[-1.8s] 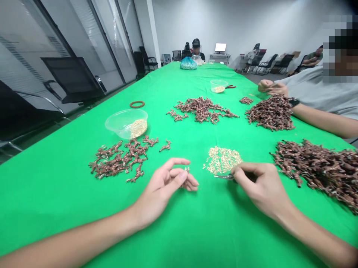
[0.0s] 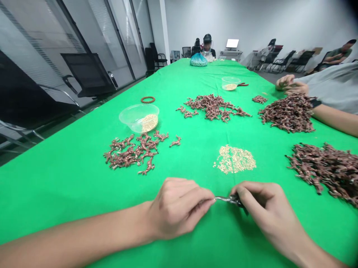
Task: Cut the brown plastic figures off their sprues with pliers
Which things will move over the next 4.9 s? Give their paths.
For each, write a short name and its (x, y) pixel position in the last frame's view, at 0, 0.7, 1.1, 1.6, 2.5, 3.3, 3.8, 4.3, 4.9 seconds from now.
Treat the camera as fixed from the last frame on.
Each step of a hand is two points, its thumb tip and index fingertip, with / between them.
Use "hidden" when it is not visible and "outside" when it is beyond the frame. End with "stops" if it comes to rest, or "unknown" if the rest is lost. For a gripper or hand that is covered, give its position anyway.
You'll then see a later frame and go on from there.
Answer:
brown plastic figure: hidden hidden hidden hidden (194, 195) (208, 185) (211, 190) (211, 191) (211, 194)
left hand: (210, 203)/(214, 204) (209, 202)/(215, 201) (209, 202)/(218, 199) (210, 204)/(219, 201) (210, 202)/(215, 187) (220, 199)/(214, 177) (222, 208)/(218, 184) (223, 208)/(221, 185) (215, 206)/(224, 181)
right hand: (235, 190)/(234, 208) (235, 189)/(241, 211) (236, 189)/(239, 211) (235, 190)/(240, 212) (238, 187)/(239, 208) (243, 185)/(238, 199) (238, 187)/(235, 199) (239, 187)/(240, 204) (239, 186)/(240, 207)

